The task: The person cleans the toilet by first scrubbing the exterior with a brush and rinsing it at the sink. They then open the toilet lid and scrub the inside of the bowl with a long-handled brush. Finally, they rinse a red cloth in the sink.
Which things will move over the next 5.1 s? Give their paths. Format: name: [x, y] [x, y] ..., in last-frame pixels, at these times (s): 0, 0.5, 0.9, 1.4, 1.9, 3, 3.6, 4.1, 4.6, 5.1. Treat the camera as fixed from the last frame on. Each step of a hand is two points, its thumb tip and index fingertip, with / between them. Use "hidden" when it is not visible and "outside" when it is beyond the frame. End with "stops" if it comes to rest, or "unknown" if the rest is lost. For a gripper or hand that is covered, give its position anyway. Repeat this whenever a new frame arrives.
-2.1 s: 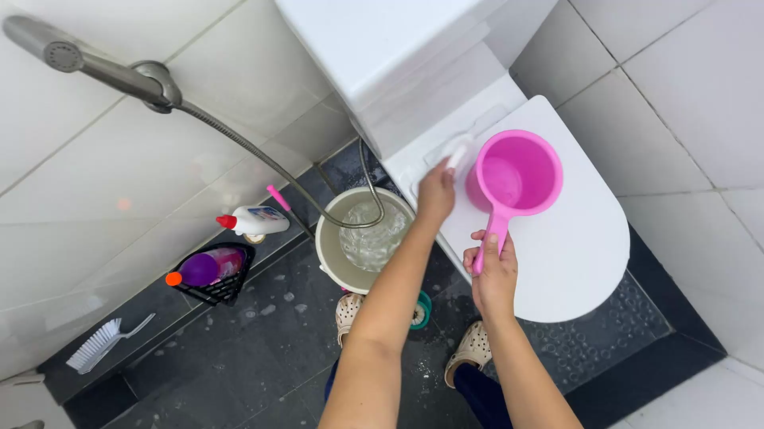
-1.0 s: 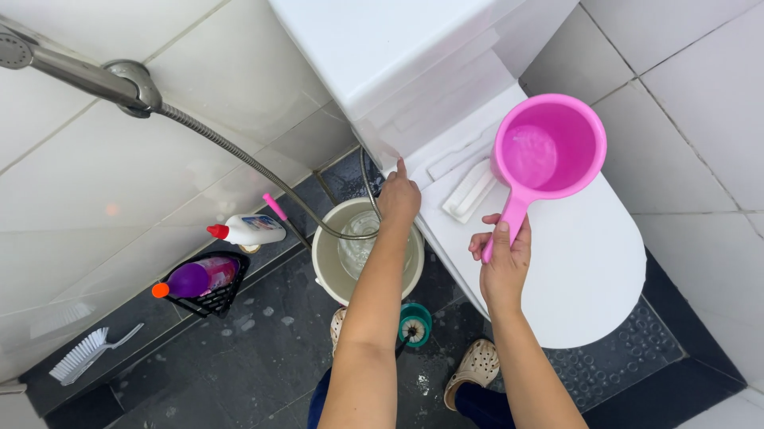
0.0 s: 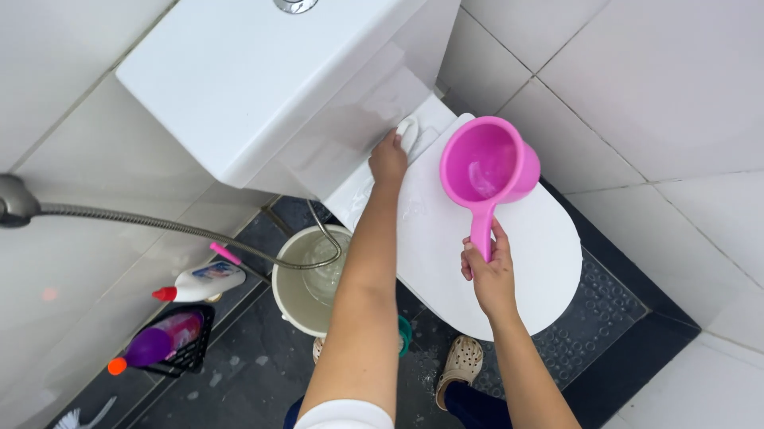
pink plastic water dipper: [487, 168] [485, 170] [576, 187] [631, 227] [659, 267] [658, 333] outside outside [690, 74] [647, 158]
white hand scrub brush: [406, 133] [397, 170] [509, 205] [556, 175] [604, 237] [419, 206] [453, 233] [473, 213] [422, 305] [377, 372]
white toilet lid: [495, 229] [495, 229] [495, 229] [495, 229] [495, 229] [548, 214] [610, 206] [564, 127] [466, 81] [423, 104]
left hand: [399, 137]/[397, 130] [399, 186]/[398, 174] [497, 207]/[496, 190] [538, 190]/[538, 177] [578, 249]/[581, 233] [409, 213]/[406, 200] [443, 236]/[440, 208] [470, 242]/[461, 196] [442, 325]/[415, 280] [415, 387]/[383, 343]
right hand: [469, 246]/[490, 217] [452, 247]/[477, 216] [524, 274]/[553, 241] [612, 293]/[623, 279] [601, 295]/[602, 300] [598, 322]/[602, 321] [684, 322]/[705, 316] [623, 214]/[620, 204] [538, 203]/[527, 184] [550, 319]/[561, 307]

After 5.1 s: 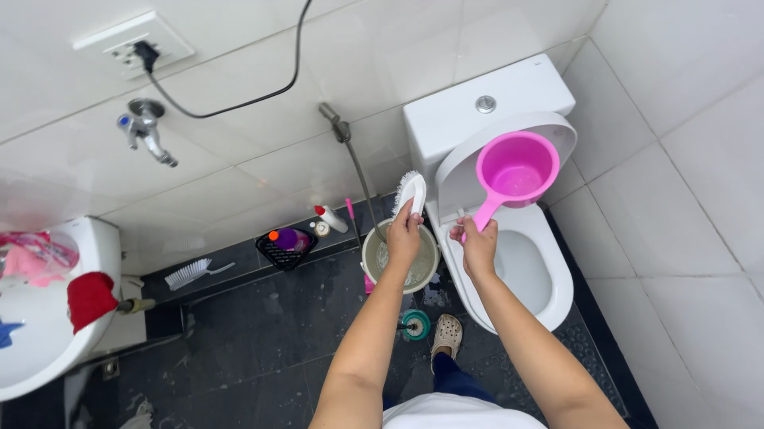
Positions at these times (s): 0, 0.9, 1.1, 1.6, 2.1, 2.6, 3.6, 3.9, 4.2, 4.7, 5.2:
pink plastic water dipper: [513, 173] [229, 252] [148, 282] outside outside [30, 303] [39, 277] [80, 268] [97, 261] [89, 257] [79, 262]
white hand scrub brush: [411, 194] [159, 294] [61, 358] outside outside outside outside outside stops
left hand: [416, 215]/[412, 198] [192, 299]/[186, 281] [109, 352]/[98, 335] outside outside [17, 315]/[14, 310] outside [45, 252]/[56, 246] [69, 243]/[75, 235] [48, 251]/[47, 242] [39, 246]/[47, 240]
right hand: [469, 215]/[475, 219] [232, 300]/[234, 310] [169, 326]/[175, 336] [49, 387]/[57, 397] [25, 365]/[47, 382] [48, 329]/[67, 322] outside outside [41, 222]/[45, 213] [76, 241]/[73, 240] [77, 242]/[71, 240]

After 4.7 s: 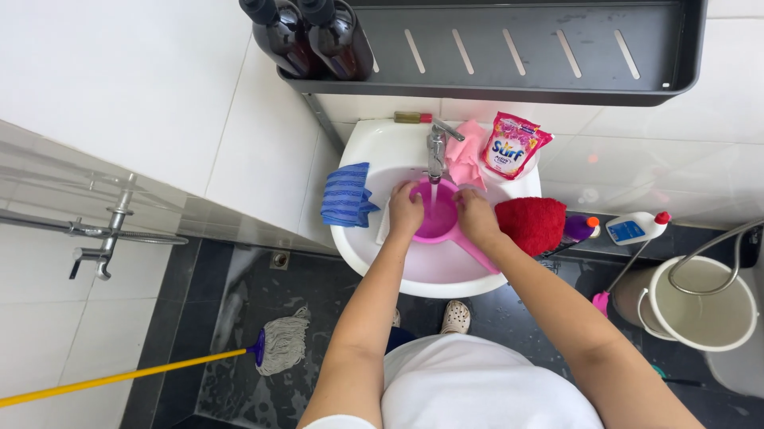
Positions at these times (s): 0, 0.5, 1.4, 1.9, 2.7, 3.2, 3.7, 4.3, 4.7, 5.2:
pink plastic water dipper: [434, 213] [421, 213] [421, 213] [421, 213] [422, 200] [418, 198] [416, 200] [395, 205] stops
left hand: [418, 194]/[417, 182] [419, 188]/[425, 183] [427, 178]/[430, 180] [429, 191]/[436, 190] [400, 198]/[413, 179] [396, 197]/[408, 185] [394, 197]/[405, 183] [407, 193]/[411, 189] [450, 250]/[465, 246] [536, 373]/[552, 372]
right hand: [460, 202]/[456, 198] [426, 190]/[420, 185] [429, 185]/[422, 184] [441, 199]/[441, 188] [441, 208]/[446, 181] [438, 205]/[440, 188] [444, 202]/[440, 188] [434, 206]/[435, 193] [468, 273]/[473, 270] [537, 380]/[537, 376]

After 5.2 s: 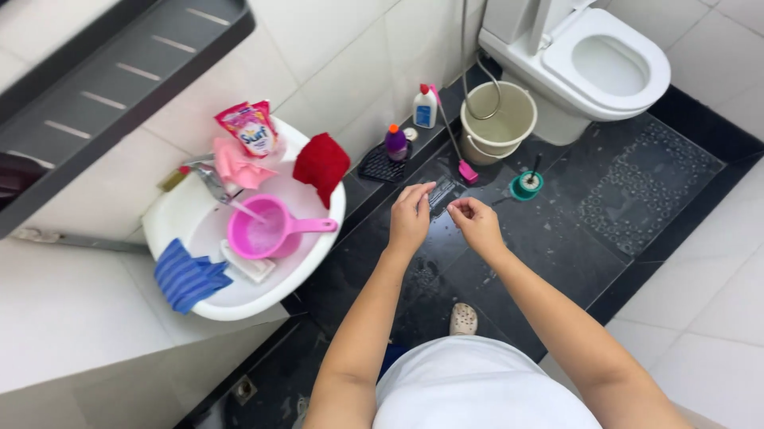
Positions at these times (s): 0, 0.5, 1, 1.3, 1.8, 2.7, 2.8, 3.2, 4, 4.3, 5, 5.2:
long-handled pink toilet brush: [449, 132] [449, 132] [449, 132] [449, 132] [452, 144] [502, 170] [522, 179] [604, 176] [601, 119] [594, 89] [617, 86] [582, 68]
left hand: [426, 194]/[432, 184] [514, 186]/[521, 180] [505, 132]/[507, 130] [469, 126]/[468, 119] [452, 103]/[442, 101] [496, 152]/[506, 136] [509, 157]/[515, 139] [539, 187]/[544, 177] [600, 135]/[593, 137] [593, 107]/[585, 106] [618, 85]/[612, 82] [602, 73]/[594, 70]
right hand: [450, 208]/[451, 208] [525, 203]/[522, 195] [511, 147]/[509, 145] [484, 133]/[482, 128] [473, 135]/[471, 131] [497, 175]/[488, 176] [511, 185]/[504, 185] [562, 189]/[560, 189] [617, 156]/[612, 158] [638, 140]/[632, 143] [629, 128]/[627, 133] [622, 127]/[624, 134]

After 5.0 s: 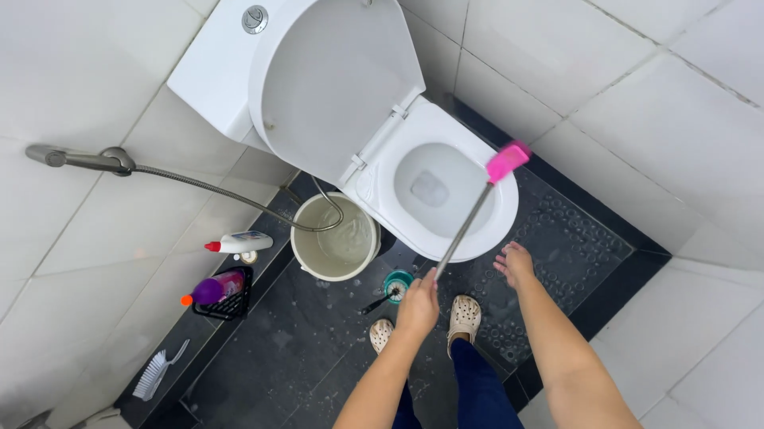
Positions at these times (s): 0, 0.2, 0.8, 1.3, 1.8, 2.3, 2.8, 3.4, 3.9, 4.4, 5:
white toilet seat: [438, 186] [438, 186] [447, 188] [422, 178] [364, 108] [349, 92] [345, 102] stops
long-handled pink toilet brush: [468, 220] [422, 195] [394, 199] [322, 279] [323, 317] [394, 252] [387, 204] [424, 207] [415, 221] [415, 218] [427, 225]
left hand: [433, 283]/[432, 267] [411, 264]/[407, 250] [376, 281]/[371, 264] [295, 379]/[296, 364] [292, 426]/[292, 408] [368, 311]/[362, 286] [371, 244]/[371, 237] [424, 231]/[427, 228] [403, 241]/[403, 240] [407, 237]/[409, 238] [423, 248]/[430, 249]
right hand: [506, 246]/[510, 242] [500, 240]/[509, 237] [505, 245]/[506, 240] [481, 212]/[484, 198] [349, 104]/[358, 75] [326, 104]/[316, 56] [424, 113]/[415, 97] [487, 224]/[482, 215] [486, 236]/[481, 230] [463, 234]/[458, 227] [473, 239]/[469, 230]

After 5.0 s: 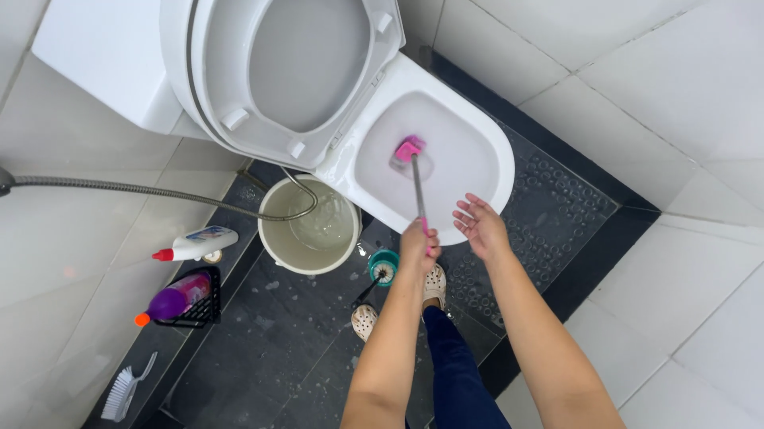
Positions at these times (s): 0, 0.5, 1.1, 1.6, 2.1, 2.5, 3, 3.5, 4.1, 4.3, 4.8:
long-handled pink toilet brush: [419, 193] [454, 211] [441, 207] [404, 224] [397, 178] [442, 193] [450, 203] [471, 161] [491, 210] [443, 193] [430, 177]
left hand: [417, 219]/[425, 220] [439, 243]/[452, 245] [417, 238]/[425, 244] [373, 252]/[374, 244] [388, 201]/[384, 192] [431, 183]/[429, 178] [431, 230]/[428, 234] [470, 201]/[478, 199] [482, 258]/[475, 254] [439, 235]/[429, 228] [437, 195]/[434, 194]
right hand: [472, 206]/[467, 196] [473, 210]/[468, 200] [480, 232]/[476, 220] [480, 266]/[476, 252] [516, 248]/[508, 236] [548, 209]/[537, 199] [535, 200]/[524, 192] [531, 190]/[521, 183] [525, 191]/[515, 182] [514, 208]/[505, 199] [503, 211]/[492, 202]

